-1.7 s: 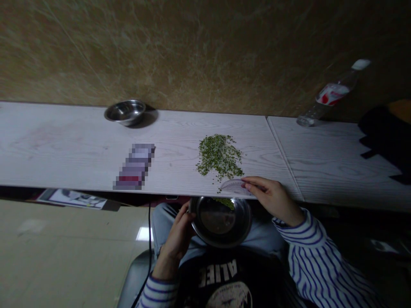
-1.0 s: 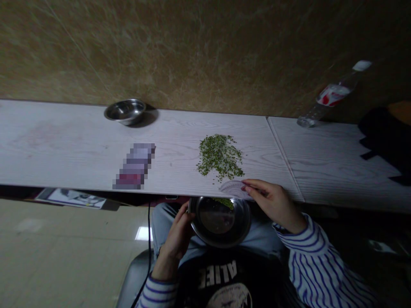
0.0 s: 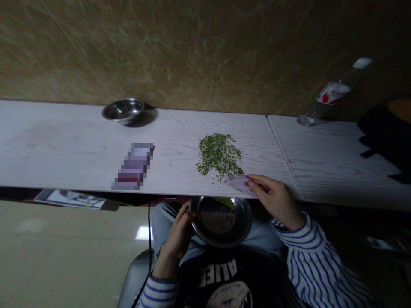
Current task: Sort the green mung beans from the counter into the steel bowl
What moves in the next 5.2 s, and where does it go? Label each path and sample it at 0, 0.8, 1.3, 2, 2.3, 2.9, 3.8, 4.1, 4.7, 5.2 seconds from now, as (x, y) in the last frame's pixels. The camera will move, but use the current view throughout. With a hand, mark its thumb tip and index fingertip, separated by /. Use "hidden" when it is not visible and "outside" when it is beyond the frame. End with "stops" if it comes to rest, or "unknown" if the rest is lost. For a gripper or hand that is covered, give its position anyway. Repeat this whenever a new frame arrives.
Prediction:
left hand: (196, 212)/(197, 201) (195, 212)/(196, 199) (193, 212)/(195, 200) (194, 212)/(195, 200) (191, 219)/(191, 201) stops

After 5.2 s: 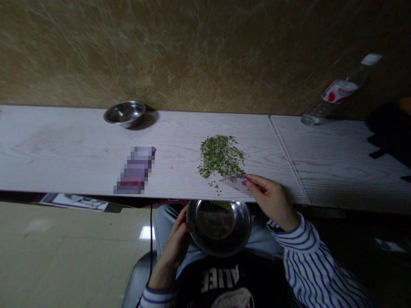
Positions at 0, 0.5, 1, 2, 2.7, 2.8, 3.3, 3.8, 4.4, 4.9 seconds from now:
clear plastic protractor: (238, 182) (232, 182) (233, 184) (228, 181) (226, 181) (226, 181) (230, 183) (233, 180) (227, 184) (233, 185)
right hand: (247, 182)/(240, 176) (244, 181)/(237, 175) (244, 185)/(237, 179) (239, 181)/(231, 175) (237, 181)/(229, 175) (236, 181)/(228, 175) (240, 183)/(233, 177) (244, 181)/(239, 175) (237, 183)/(231, 177) (243, 184)/(237, 177)

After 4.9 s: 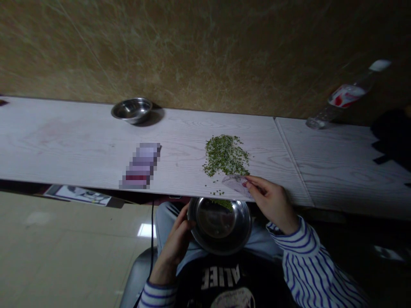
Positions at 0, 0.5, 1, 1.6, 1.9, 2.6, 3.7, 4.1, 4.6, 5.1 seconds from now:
large steel bowl: (220, 224) (219, 225) (218, 224) (215, 223) (212, 223) (203, 221) (210, 226) (220, 240) (220, 232) (224, 230)
clear plastic protractor: (237, 184) (228, 183) (233, 179) (229, 183) (230, 177) (212, 180) (216, 190) (251, 183) (274, 184) (252, 185)
left hand: (194, 221)/(195, 201) (194, 221)/(194, 202) (193, 221)/(194, 201) (190, 222)/(192, 202) (187, 222)/(188, 202) (178, 221)/(180, 200) (184, 228)/(186, 205) (193, 232)/(197, 214) (193, 222)/(196, 207) (199, 219)/(202, 205)
right hand: (247, 184)/(241, 177) (240, 183)/(234, 177) (242, 180)/(237, 173) (241, 182)/(234, 177) (238, 176)/(232, 170) (223, 177)/(214, 173) (225, 189)/(219, 184) (260, 185)/(257, 178) (282, 185)/(279, 179) (264, 184)/(255, 181)

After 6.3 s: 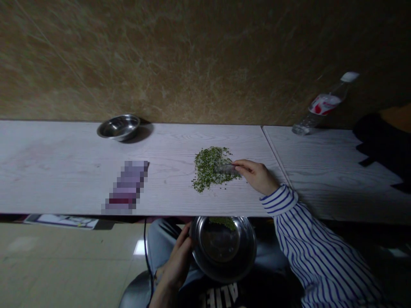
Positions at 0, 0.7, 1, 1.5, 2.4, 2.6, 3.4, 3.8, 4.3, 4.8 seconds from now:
clear plastic protractor: (227, 169) (251, 171) (246, 176) (252, 182) (264, 186) (260, 190) (252, 195) (252, 190) (249, 192) (246, 193)
right hand: (235, 168)/(229, 166) (255, 171)/(252, 166) (250, 177)/(248, 173) (259, 183)/(257, 179) (276, 188)/(271, 181) (271, 191)/(265, 185) (264, 197)/(256, 191) (263, 191)/(256, 187) (262, 193)/(254, 188) (259, 192)/(250, 188)

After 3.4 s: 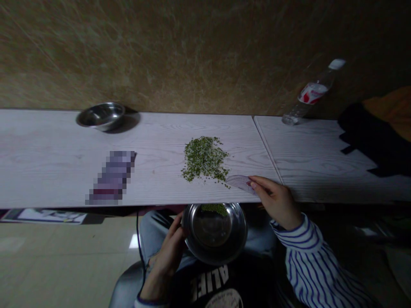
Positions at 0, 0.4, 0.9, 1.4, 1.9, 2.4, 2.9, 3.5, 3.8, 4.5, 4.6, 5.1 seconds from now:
clear plastic protractor: (241, 182) (241, 177) (238, 179) (235, 180) (235, 178) (235, 184) (232, 180) (237, 176) (232, 177) (234, 179) (234, 179) (232, 176)
right hand: (252, 183)/(245, 178) (251, 178)/(245, 174) (250, 180)/(242, 175) (247, 179)/(239, 176) (247, 178)/(240, 173) (248, 183)/(240, 180) (245, 180)/(237, 176) (246, 175)/(240, 172) (243, 177)/(236, 173) (245, 178)/(238, 174) (245, 178)/(238, 174) (242, 176)/(235, 172)

